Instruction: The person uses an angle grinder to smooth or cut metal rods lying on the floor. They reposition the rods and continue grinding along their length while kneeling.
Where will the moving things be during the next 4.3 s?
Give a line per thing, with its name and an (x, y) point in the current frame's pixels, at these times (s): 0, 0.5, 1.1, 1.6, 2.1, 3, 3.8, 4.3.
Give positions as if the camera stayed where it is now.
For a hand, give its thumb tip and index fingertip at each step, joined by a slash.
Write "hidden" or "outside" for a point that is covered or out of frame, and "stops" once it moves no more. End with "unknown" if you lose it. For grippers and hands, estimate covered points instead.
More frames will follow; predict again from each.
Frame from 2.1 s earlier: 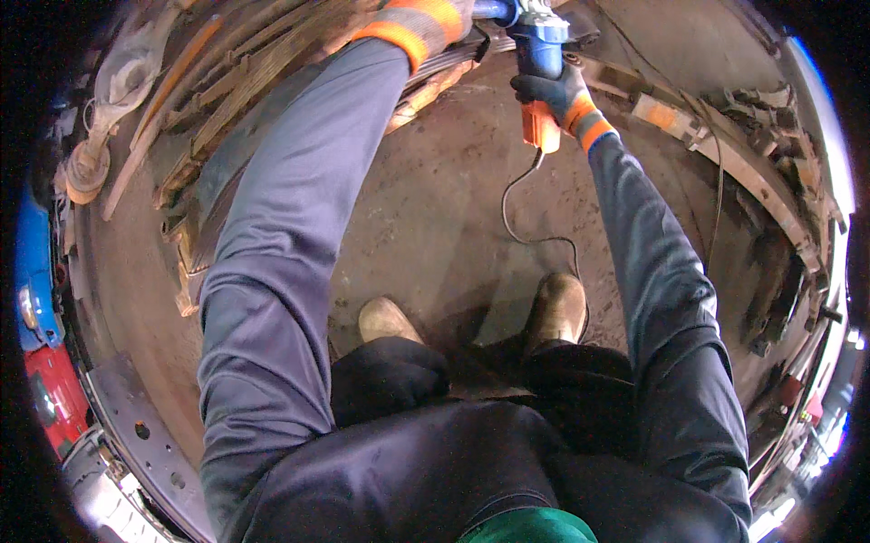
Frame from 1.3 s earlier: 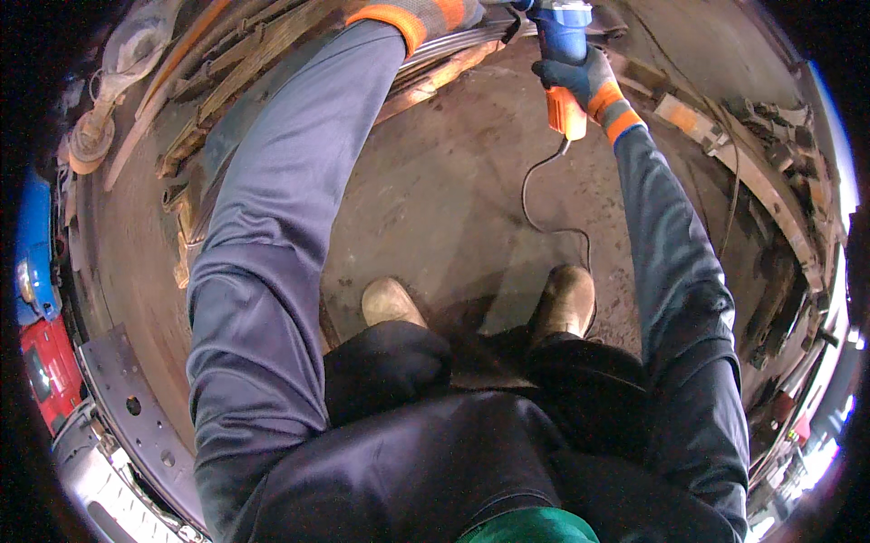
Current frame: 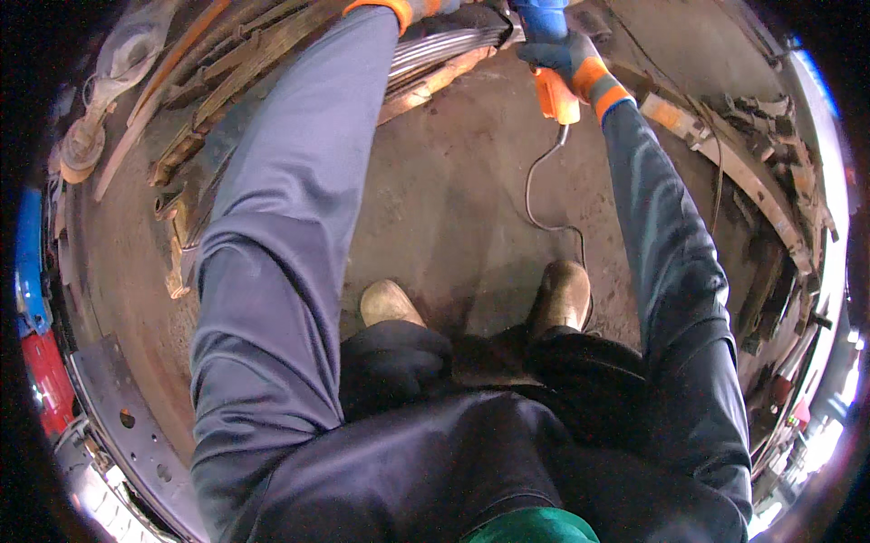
blue and orange angle grinder: (546, 33) (554, 36) (555, 43) (558, 39) (559, 33) (558, 30) (580, 40) (588, 46)
left hand: outside outside (464, 2)/outside (470, 5)/outside outside (472, 1)/outside (484, 11)/outside (502, 9)/outside
right hand: (518, 54)/(532, 53) (528, 52)/(538, 52) (530, 62)/(540, 61) (533, 61)/(542, 53) (534, 46)/(554, 47) (534, 43)/(552, 45) (548, 52)/(562, 54) (557, 56)/(575, 58)

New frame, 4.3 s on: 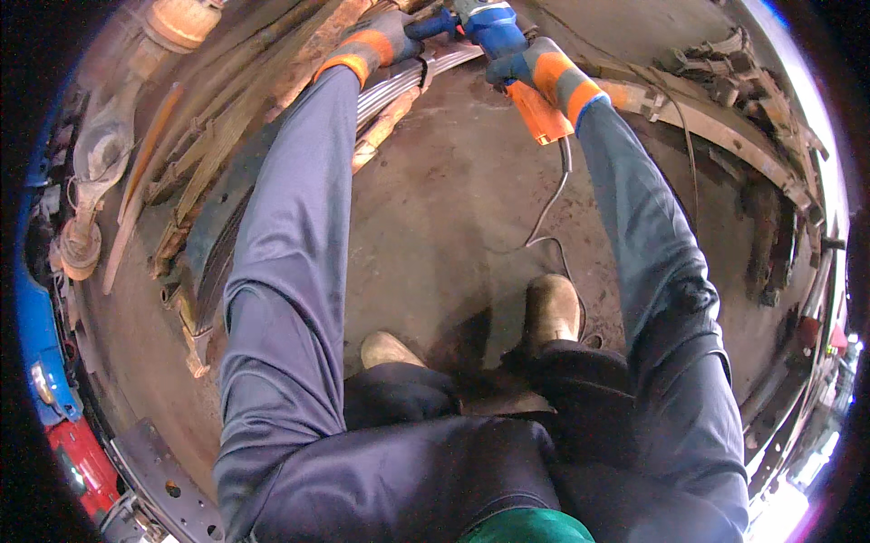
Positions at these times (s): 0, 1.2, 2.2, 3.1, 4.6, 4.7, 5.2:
blue and orange angle grinder: (508, 53) (466, 35) (470, 44) (529, 68) (474, 38) (484, 41) (499, 32)
left hand: (416, 45)/(411, 34) (380, 53)/(362, 49) (369, 56)/(360, 51) (440, 50)/(435, 42) (389, 46)/(379, 41) (388, 42)/(378, 40) (398, 38)/(391, 33)
right hand: (479, 75)/(500, 69) (455, 57)/(463, 54) (443, 71)/(464, 67) (501, 94)/(521, 88) (452, 62)/(471, 53) (450, 64)/(471, 55) (467, 57)/(490, 48)

